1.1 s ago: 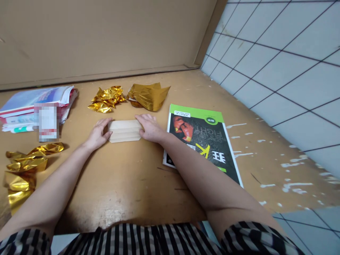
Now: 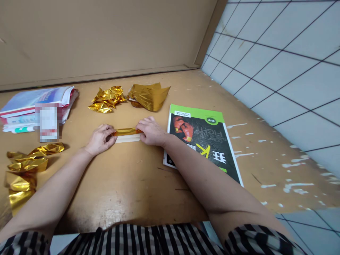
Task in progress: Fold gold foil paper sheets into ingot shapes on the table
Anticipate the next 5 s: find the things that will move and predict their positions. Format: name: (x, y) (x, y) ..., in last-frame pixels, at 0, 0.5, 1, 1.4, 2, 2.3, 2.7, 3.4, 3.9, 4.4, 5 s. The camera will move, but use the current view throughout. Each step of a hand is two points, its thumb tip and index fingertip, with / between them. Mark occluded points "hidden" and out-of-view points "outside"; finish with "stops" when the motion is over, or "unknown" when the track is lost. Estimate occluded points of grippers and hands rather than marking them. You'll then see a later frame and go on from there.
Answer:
left hand: (115, 136)/(117, 133) (130, 147)/(131, 134) (130, 147)/(131, 132) (123, 146)/(124, 132) (115, 139)/(116, 131) (112, 134)/(112, 133) (113, 133)/(114, 133) (124, 144)/(125, 133) (131, 153)/(132, 131) (127, 152)/(125, 132) (123, 150)/(119, 132)
right hand: (140, 134)/(135, 132) (132, 138)/(131, 132) (127, 140)/(129, 131) (128, 139)/(131, 131) (131, 136)/(135, 131) (132, 132)/(137, 131) (135, 131)/(138, 130) (122, 147)/(121, 130) (123, 148)/(126, 129) stops

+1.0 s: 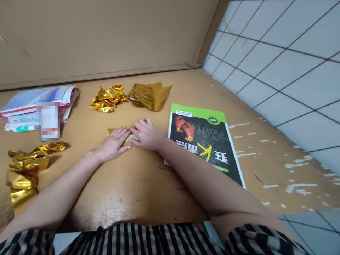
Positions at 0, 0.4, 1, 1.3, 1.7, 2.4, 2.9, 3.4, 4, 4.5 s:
left hand: (131, 146)/(132, 132) (124, 145)/(125, 131) (116, 138)/(117, 131) (113, 134)/(113, 133) (114, 132)/(115, 132) (125, 143)/(126, 132) (132, 153)/(133, 131) (128, 151)/(126, 131) (124, 150)/(120, 131) (125, 150)/(120, 131)
right hand: (128, 139)/(130, 130) (129, 138)/(132, 130) (132, 135)/(136, 131) (133, 131)/(138, 130) (136, 130)/(139, 130) (123, 147)/(122, 130) (124, 147)/(127, 129) (125, 148)/(126, 129) (124, 148)/(125, 129) (122, 147)/(122, 131)

